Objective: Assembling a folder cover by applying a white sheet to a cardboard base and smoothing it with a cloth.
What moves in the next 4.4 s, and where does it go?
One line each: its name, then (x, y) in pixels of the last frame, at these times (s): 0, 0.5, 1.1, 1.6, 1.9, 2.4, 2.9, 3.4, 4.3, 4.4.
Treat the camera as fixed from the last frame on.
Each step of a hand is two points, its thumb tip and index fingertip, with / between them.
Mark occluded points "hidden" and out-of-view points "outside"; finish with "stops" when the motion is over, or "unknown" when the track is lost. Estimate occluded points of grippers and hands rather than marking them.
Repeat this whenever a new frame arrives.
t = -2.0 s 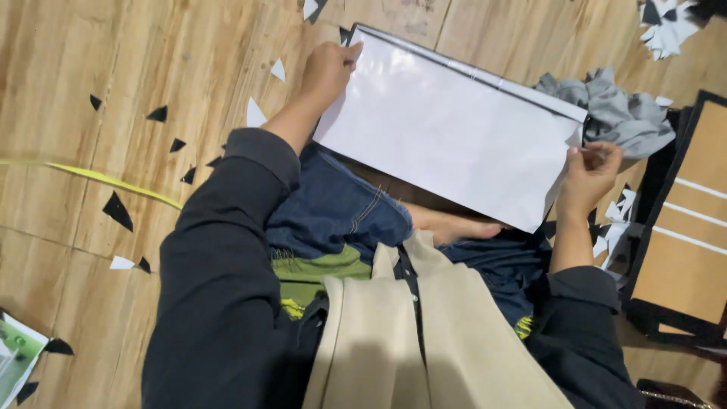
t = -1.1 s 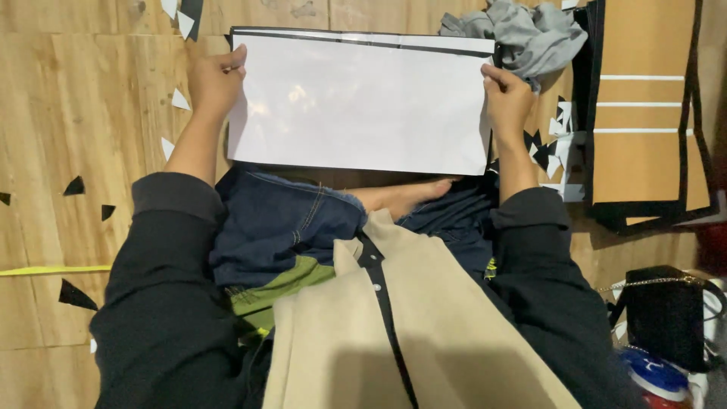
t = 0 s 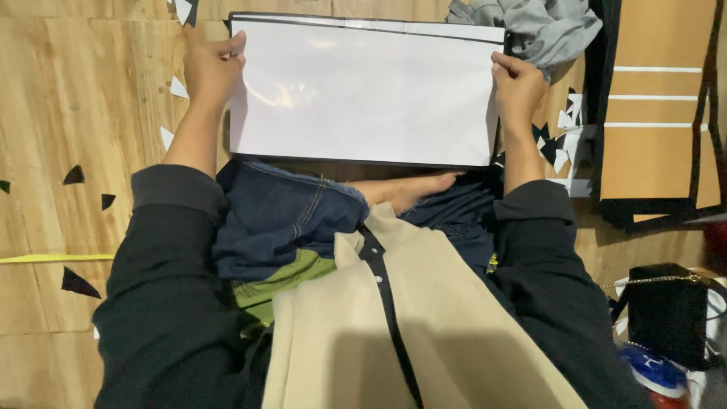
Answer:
white glossy sheet: (366, 93) (374, 98) (380, 102) (377, 102) (375, 100) (374, 94) (374, 96) (373, 100) (356, 79) (356, 79)
grey cloth: (543, 25) (543, 25) (543, 25) (543, 25) (543, 25) (543, 25) (543, 25) (543, 25) (555, 23) (424, 77)
left hand: (240, 57)/(241, 41) (266, 54)/(266, 32) (366, 79)/(376, 47) (365, 80)/(375, 46) (364, 80)/(375, 47) (365, 80)/(376, 46) (365, 80)/(366, 41) (292, 82)/(284, 40) (336, 113)/(339, 65) (280, 95)/(274, 48)
right hand: (497, 67)/(494, 56) (500, 67)/(494, 60) (370, 161)/(370, 146) (348, 150)/(349, 150) (343, 156)/(344, 152) (363, 147)/(345, 132) (365, 96)/(363, 66) (476, 91)/(496, 59) (627, 13)/outside (446, 48)/(453, 21)

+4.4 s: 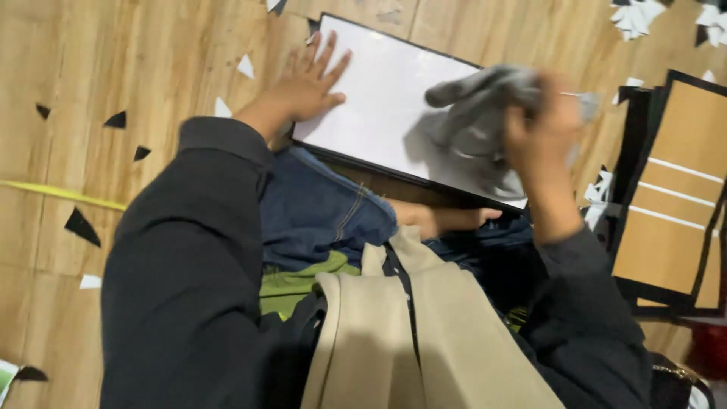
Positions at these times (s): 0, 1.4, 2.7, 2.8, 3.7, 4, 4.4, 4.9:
grey cloth: (494, 119) (472, 134) (479, 148) (478, 144) (491, 159) (486, 145) (489, 148) (502, 147)
left hand: (343, 99)/(351, 56) (342, 125)/(356, 55) (344, 141)/(367, 59) (357, 158)/(382, 78) (372, 108)/(375, 63) (367, 104)/(375, 60) (365, 104)/(375, 60) (372, 162)/(385, 70)
right hand: (519, 99)/(535, 78) (387, 126)/(370, 111) (382, 156)/(383, 130) (372, 159)/(375, 131) (391, 174)/(391, 160) (383, 143)/(378, 117) (383, 185)/(366, 158) (420, 164)/(426, 129)

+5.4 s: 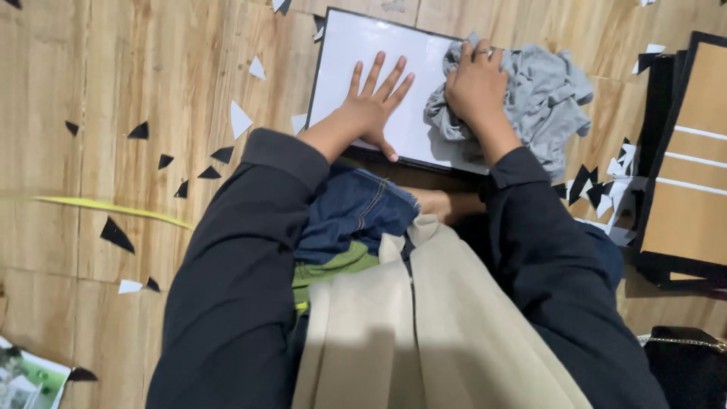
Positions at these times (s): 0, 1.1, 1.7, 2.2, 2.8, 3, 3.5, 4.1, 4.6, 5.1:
grey cloth: (523, 102) (523, 118) (532, 121) (529, 139) (517, 122) (576, 117) (592, 100) (602, 151) (558, 139) (574, 159)
left hand: (395, 161)/(415, 73) (397, 165)/(417, 81) (397, 164)/(415, 79) (396, 162)/(415, 77) (381, 93)/(389, 53) (382, 88)/(391, 51) (355, 85)/(352, 46) (353, 83)/(358, 46) (370, 97)/(365, 47) (363, 103)/(359, 52)
right hand: (454, 70)/(470, 44) (441, 103)/(455, 80) (467, 105)/(481, 80) (457, 160)/(469, 142) (421, 108)/(424, 75) (507, 82)/(520, 51) (583, 108)/(609, 86) (666, 131)/(678, 124) (559, 159)/(568, 145) (578, 201)/(570, 189)

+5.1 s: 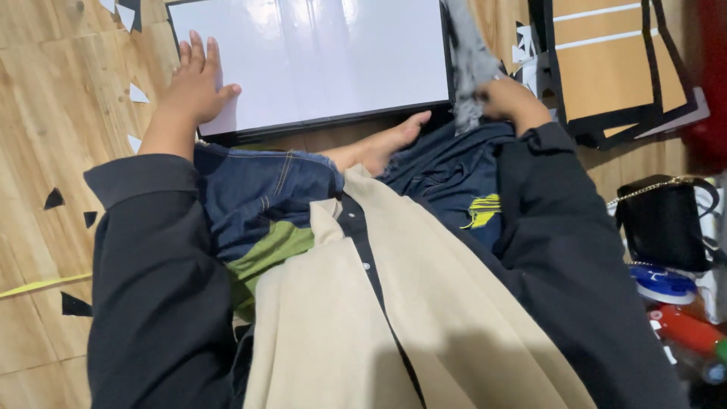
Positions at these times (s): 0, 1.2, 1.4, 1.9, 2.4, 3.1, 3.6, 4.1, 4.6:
grey cloth: (471, 62) (465, 9) (465, 9) (465, 9) (465, 9) (465, 9) (465, 9) outside outside
black-edged cardboard folder cover: (598, 17) (598, 17) (598, 17) (596, 7) outside outside (297, 37) (303, 41) (312, 40)
left hand: (236, 87)/(210, 39) (598, 265)/(598, 254) (457, 182)/(464, 179) (199, 32)/outside (211, 56)/outside outside/(198, 16) (184, 79)/(170, 70) (200, 93)/(185, 99) (219, 69)/(203, 71)

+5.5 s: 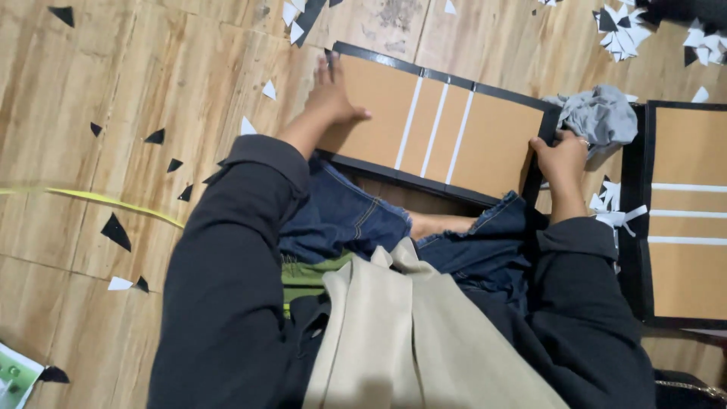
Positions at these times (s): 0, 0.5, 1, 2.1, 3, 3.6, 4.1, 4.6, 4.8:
grey cloth: (598, 118) (598, 118) (598, 118) (598, 118) (598, 118) (609, 152) (630, 155) (509, 163) (555, 156)
black-edged cardboard folder cover: (435, 128) (411, 119) (264, 77) (244, 110) stops
stack of cardboard folder covers: (688, 212) (688, 212) (688, 212) outside (698, 253) (692, 203) stops
left hand: (373, 118)/(334, 56) (310, 47)/(303, 49) (144, 114)/(152, 109) (391, 138)/(413, 104) (394, 136)/(394, 99) (378, 149)/(385, 103) (374, 142)/(390, 90) (376, 145)/(391, 94) (373, 145)/(389, 96)
right hand: (534, 138)/(553, 138) (539, 119)/(544, 113) (580, 160)/(614, 163) outside (691, 286)/(672, 290) (582, 171)/(605, 183) (673, 112)/(705, 127) (412, 152)/(407, 131) (481, 117)/(485, 98)

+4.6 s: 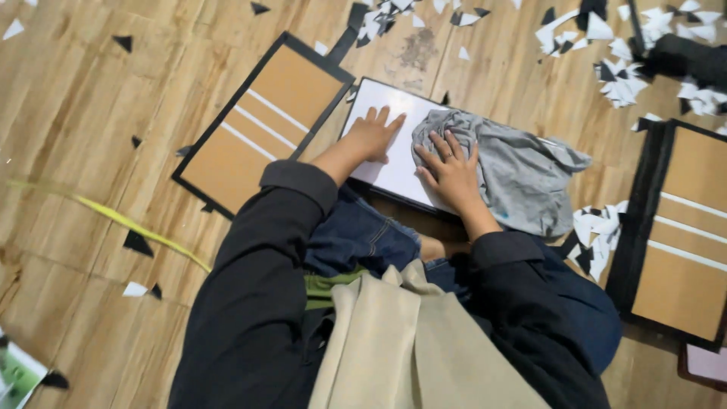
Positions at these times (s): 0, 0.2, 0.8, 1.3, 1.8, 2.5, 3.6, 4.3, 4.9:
grey cloth: (511, 170) (549, 168) (603, 174) (603, 174) (592, 146) (588, 164) (602, 152) (596, 130) (587, 156)
left hand: (386, 161)/(403, 116) (384, 160)/(401, 117) (395, 149)/(401, 111) (386, 148)/(396, 109) (379, 154)/(391, 115) (378, 144)/(379, 92) (379, 141)/(382, 89) (371, 145)/(368, 82) (378, 120)/(368, 80)
right hand: (420, 169)/(417, 149) (485, 141)/(489, 125) (658, 131)/(597, 110) (515, 158)/(514, 134) (557, 157)/(568, 141) (579, 158)/(588, 159) (554, 157)/(561, 143) (582, 139)/(587, 133) (549, 149)/(565, 137)

